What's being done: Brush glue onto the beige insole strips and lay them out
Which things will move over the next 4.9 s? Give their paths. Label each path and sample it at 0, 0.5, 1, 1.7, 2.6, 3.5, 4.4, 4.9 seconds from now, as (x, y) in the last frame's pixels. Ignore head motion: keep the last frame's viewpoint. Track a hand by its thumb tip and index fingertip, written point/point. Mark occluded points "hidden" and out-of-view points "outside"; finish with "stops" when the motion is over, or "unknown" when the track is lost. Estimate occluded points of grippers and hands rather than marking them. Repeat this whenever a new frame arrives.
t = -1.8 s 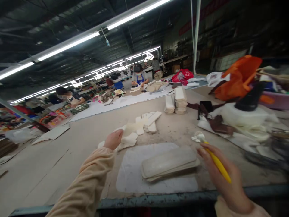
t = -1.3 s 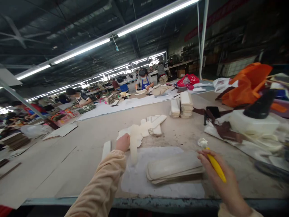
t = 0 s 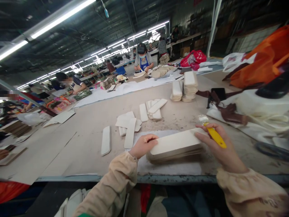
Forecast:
yellow glue brush: (214, 133) (200, 134) (199, 136) (201, 139) (173, 151) (192, 144) (203, 156) (200, 155)
white insole strip: (176, 142) (173, 145) (172, 146) (172, 147) (171, 147) (174, 143) (181, 152) (179, 151)
beige insole strip: (176, 147) (176, 147) (176, 147) (176, 147) (176, 147) (174, 146) (181, 154) (178, 153)
left hand: (157, 142)/(159, 142) (154, 149)/(151, 143) (153, 149)/(152, 145) (152, 149)/(152, 146) (151, 148)/(151, 145) (156, 144)/(153, 143) (171, 134)/(163, 123) (169, 133)/(164, 124)
right hand: (196, 134)/(205, 129) (189, 136)/(194, 129) (189, 138)/(193, 131) (193, 140)/(194, 133) (170, 156)/(170, 149) (184, 147)/(187, 141) (186, 152)/(193, 149) (183, 151)/(190, 148)

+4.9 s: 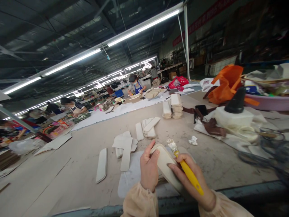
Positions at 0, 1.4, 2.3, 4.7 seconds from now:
yellow glue brush: (186, 169) (185, 168) (187, 166) (201, 150)
white insole strip: (168, 167) (168, 167) (149, 157) hidden
beige insole strip: (168, 169) (168, 168) (149, 159) hidden
left hand: (158, 150)/(154, 142) (156, 149)/(156, 152) (130, 145)/(131, 142) (157, 168)/(155, 151)
right hand: (172, 167)/(178, 163) (172, 165)/(178, 164) (173, 164)/(178, 163) (193, 146)/(195, 142)

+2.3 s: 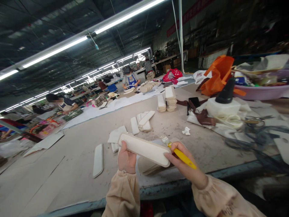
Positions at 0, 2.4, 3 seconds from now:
yellow glue brush: (180, 154) (193, 139) (188, 145)
left hand: (125, 139)/(126, 136) (153, 159)/(150, 143) (151, 171)/(150, 151)
right hand: (167, 153)/(172, 152) (186, 136)/(188, 132) (180, 145)/(181, 142)

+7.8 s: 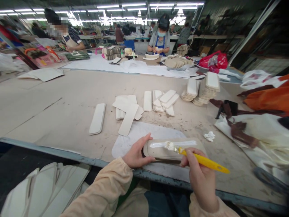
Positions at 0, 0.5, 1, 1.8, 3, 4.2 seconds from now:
yellow glue brush: (199, 159) (189, 159) (231, 161) (187, 158) (190, 153) (219, 163)
right hand: (190, 151)/(186, 152) (180, 153)/(178, 156) (217, 152)/(213, 156) (181, 152)/(177, 152) (182, 147)/(181, 147) (207, 155)/(204, 154)

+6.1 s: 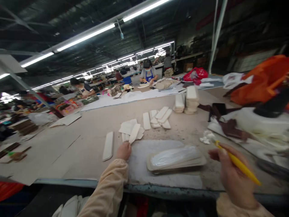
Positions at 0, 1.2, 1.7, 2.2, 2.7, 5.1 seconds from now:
yellow glue brush: (235, 160) (206, 147) (202, 146) (199, 146) (192, 150) (223, 157)
white insole strip: (134, 133) (174, 155) (174, 155) (172, 156) (170, 157) (201, 214)
beige insole strip: (176, 157) (176, 157) (176, 157) (176, 157) (170, 160) (197, 209)
left hand: (130, 144)/(131, 145) (155, 156)/(153, 149) (155, 159)/(152, 152) (155, 158)/(154, 157) (154, 157)/(154, 155) outside
right hand: (220, 153)/(221, 146) (194, 143)/(201, 142) (192, 142)/(197, 141) (191, 144)/(194, 142) (188, 149)/(187, 144) (201, 157)/(214, 152)

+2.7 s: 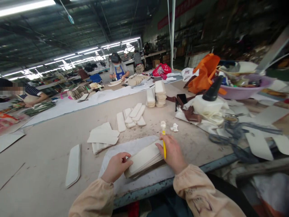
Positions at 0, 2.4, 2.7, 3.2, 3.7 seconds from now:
yellow glue brush: (164, 142) (185, 148) (183, 145) (183, 150) (164, 166)
white insole strip: (145, 157) (169, 207) (171, 206) (172, 213) outside
beige insole strip: (146, 159) outside outside outside outside
left hand: (131, 161)/(131, 159) outside outside outside (148, 212)/(152, 198)
right hand: (161, 143)/(160, 138) (168, 154)/(178, 144) (167, 154)/(177, 141) (165, 159)/(177, 144) (148, 177)/(160, 162)

